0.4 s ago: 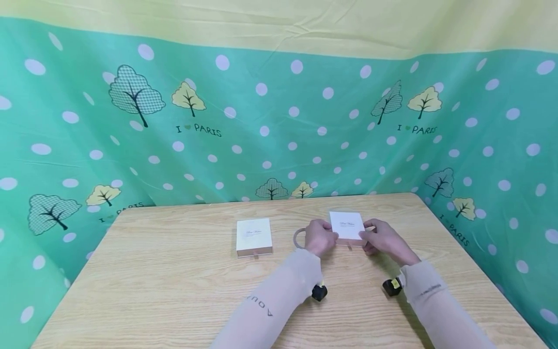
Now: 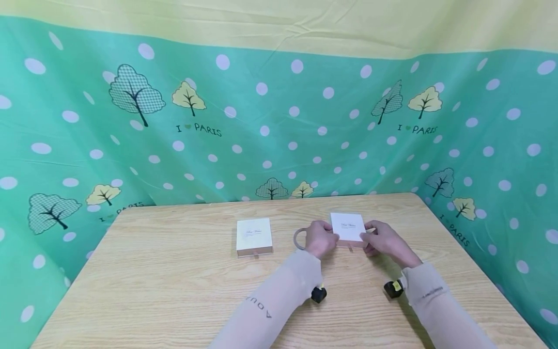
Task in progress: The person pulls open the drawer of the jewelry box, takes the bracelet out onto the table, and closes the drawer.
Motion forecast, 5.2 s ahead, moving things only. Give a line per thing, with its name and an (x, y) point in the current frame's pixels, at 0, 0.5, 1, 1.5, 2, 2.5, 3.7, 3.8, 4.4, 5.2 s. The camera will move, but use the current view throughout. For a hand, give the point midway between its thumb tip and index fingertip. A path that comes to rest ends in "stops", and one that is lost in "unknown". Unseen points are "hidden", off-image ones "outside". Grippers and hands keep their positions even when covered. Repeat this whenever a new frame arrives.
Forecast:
white jewelry box with drawer: (349, 229) (349, 231) (350, 233) (351, 236) (351, 238) (351, 242) (351, 252) stops
left hand: (334, 235) (335, 238) (335, 241) (336, 244) (336, 246) (336, 250) (336, 254) (336, 255) (332, 247) (335, 246)
right hand: (361, 234) (363, 237) (364, 239) (365, 243) (365, 246) (364, 249) (365, 259) (365, 260) stops

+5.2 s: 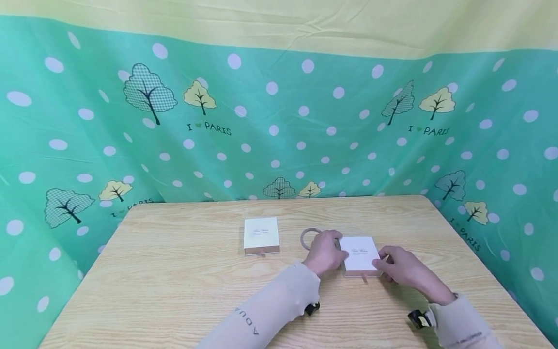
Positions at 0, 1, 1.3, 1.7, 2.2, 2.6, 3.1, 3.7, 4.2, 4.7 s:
white jewelry box with drawer: (360, 256) (358, 261) (356, 264) (355, 265) (352, 268) (349, 269) (346, 270) (341, 271) (337, 271) (333, 272)
left hand: (343, 247) (340, 254) (339, 257) (336, 260) (333, 261) (330, 262) (327, 263) (321, 265) (318, 267) (315, 268)
right hand: (374, 265) (373, 271) (372, 272) (369, 275) (366, 276) (364, 278) (360, 278) (355, 280) (351, 279) (348, 280)

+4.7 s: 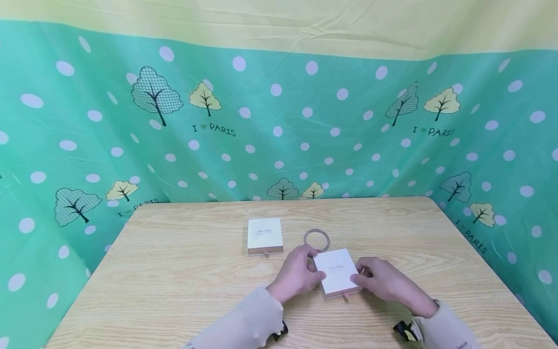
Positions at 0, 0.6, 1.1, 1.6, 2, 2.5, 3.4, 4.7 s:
white jewelry box with drawer: (337, 272) (333, 273) (329, 274) (325, 274) (322, 274) (319, 275) (315, 275) (311, 275)
left hand: (318, 269) (314, 270) (309, 272) (305, 272) (302, 272) (298, 274) (294, 274) (289, 274)
right hand: (352, 281) (347, 281) (343, 281) (339, 281) (336, 281) (334, 281) (329, 281) (325, 278)

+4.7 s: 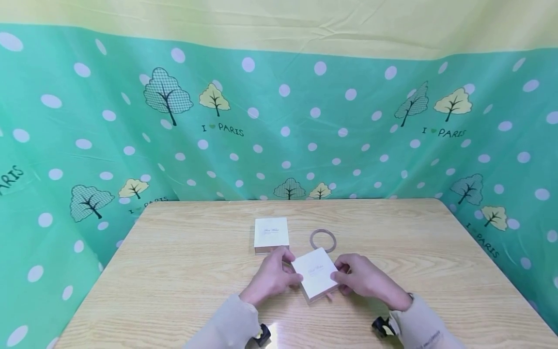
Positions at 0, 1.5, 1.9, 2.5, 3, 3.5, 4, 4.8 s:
white jewelry box with drawer: (316, 274) (309, 273) (306, 274) (304, 274) (302, 275) (299, 276) (297, 277) (293, 278)
left hand: (295, 274) (287, 273) (284, 273) (281, 274) (279, 277) (276, 278) stops
right hand: (331, 278) (322, 275) (320, 274) (316, 272) (316, 273) (313, 271) (310, 272) (307, 269)

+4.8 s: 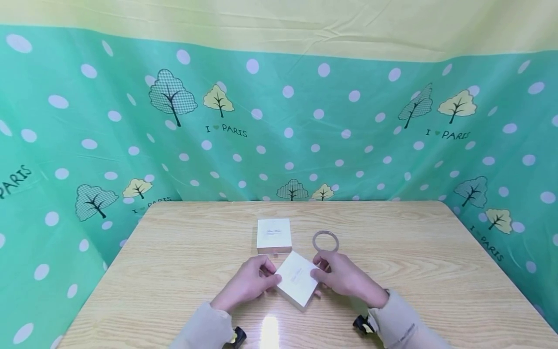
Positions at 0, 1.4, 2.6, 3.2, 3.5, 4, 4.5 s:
white jewelry box with drawer: (296, 279) (291, 279) (281, 279) (279, 279) stops
left hand: (275, 279) (273, 279) (261, 282) stops
right hand: (310, 270) (308, 281) (297, 279) (294, 277) (293, 276) (291, 276) (288, 274)

